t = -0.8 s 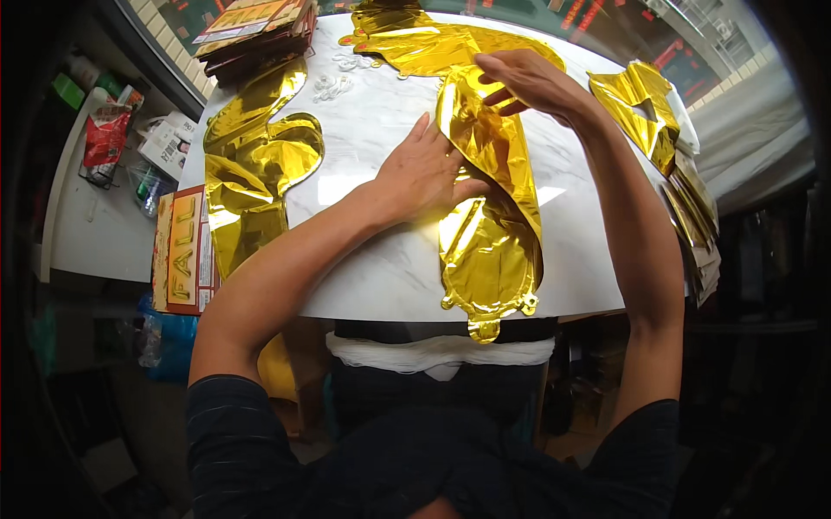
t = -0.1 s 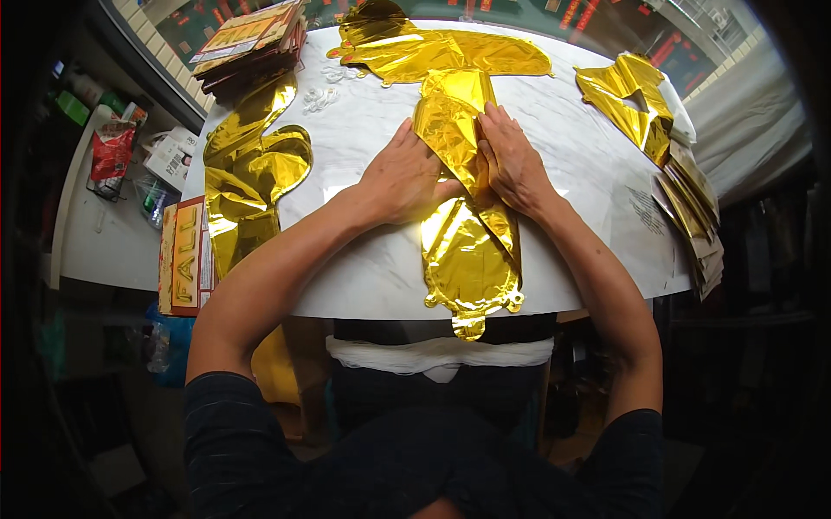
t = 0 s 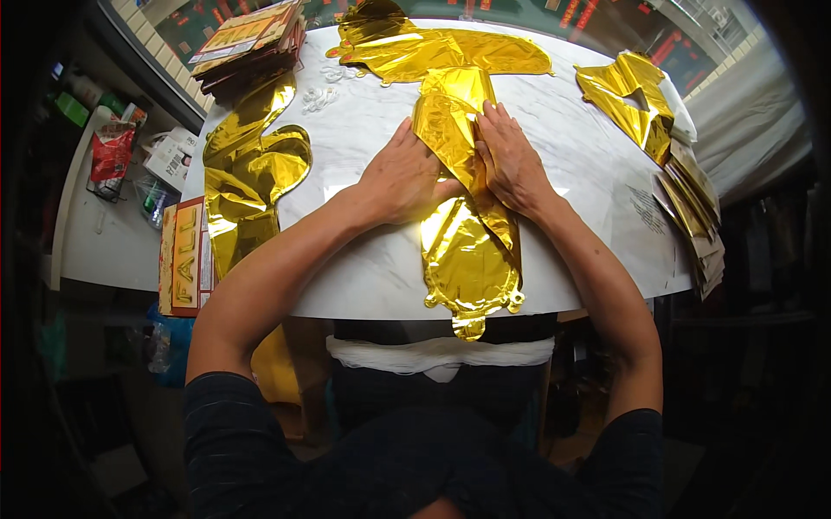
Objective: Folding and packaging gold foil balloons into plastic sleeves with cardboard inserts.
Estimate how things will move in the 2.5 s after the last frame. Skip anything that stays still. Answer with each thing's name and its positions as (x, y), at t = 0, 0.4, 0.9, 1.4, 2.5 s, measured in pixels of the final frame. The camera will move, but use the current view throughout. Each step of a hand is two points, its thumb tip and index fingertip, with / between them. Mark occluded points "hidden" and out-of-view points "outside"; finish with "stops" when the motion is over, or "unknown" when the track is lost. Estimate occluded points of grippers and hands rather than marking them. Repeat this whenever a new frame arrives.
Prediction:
left hand: (461, 187)/(456, 134) (437, 183)/(432, 162) (448, 198)/(471, 175) stops
right hand: (480, 144)/(481, 117) (471, 149)/(478, 122) (472, 146)/(476, 120) (524, 208)/(505, 171) (484, 196)/(484, 149)

